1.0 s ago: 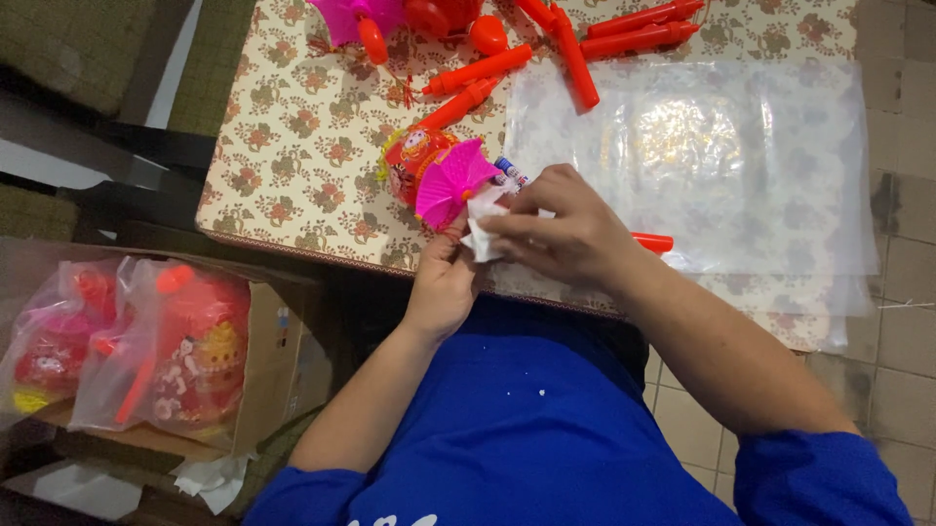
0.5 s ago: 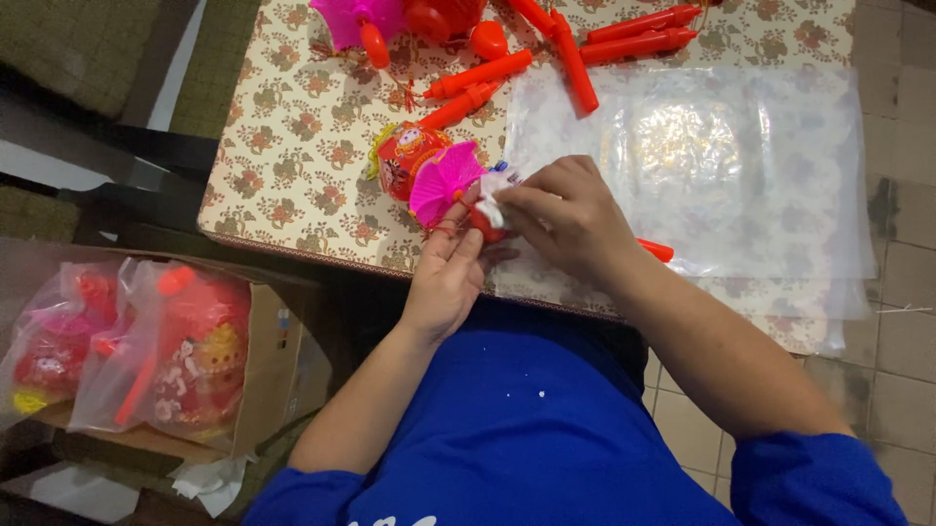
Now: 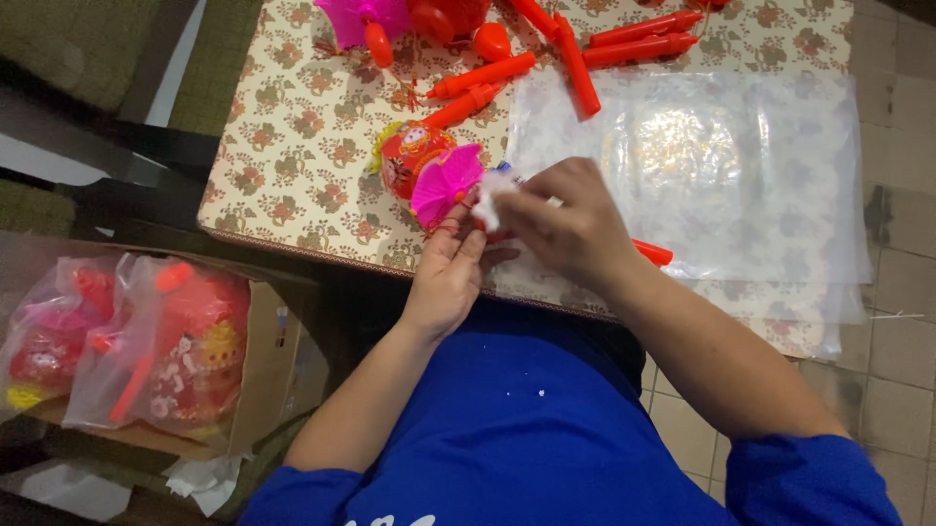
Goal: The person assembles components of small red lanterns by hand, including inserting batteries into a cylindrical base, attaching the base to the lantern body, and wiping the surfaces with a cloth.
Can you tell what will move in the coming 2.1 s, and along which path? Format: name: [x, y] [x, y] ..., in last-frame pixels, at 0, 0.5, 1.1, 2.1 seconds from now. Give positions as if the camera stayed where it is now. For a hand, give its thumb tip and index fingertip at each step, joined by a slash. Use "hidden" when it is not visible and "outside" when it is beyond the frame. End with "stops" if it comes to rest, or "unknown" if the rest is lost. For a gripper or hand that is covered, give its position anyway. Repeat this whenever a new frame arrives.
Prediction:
white wiping cloth: [490, 200] [489, 208] [488, 219] [508, 222]
right hand: [504, 207]/[496, 202] [533, 169]/[527, 162] [489, 224]/[480, 216] [516, 225]/[514, 217]

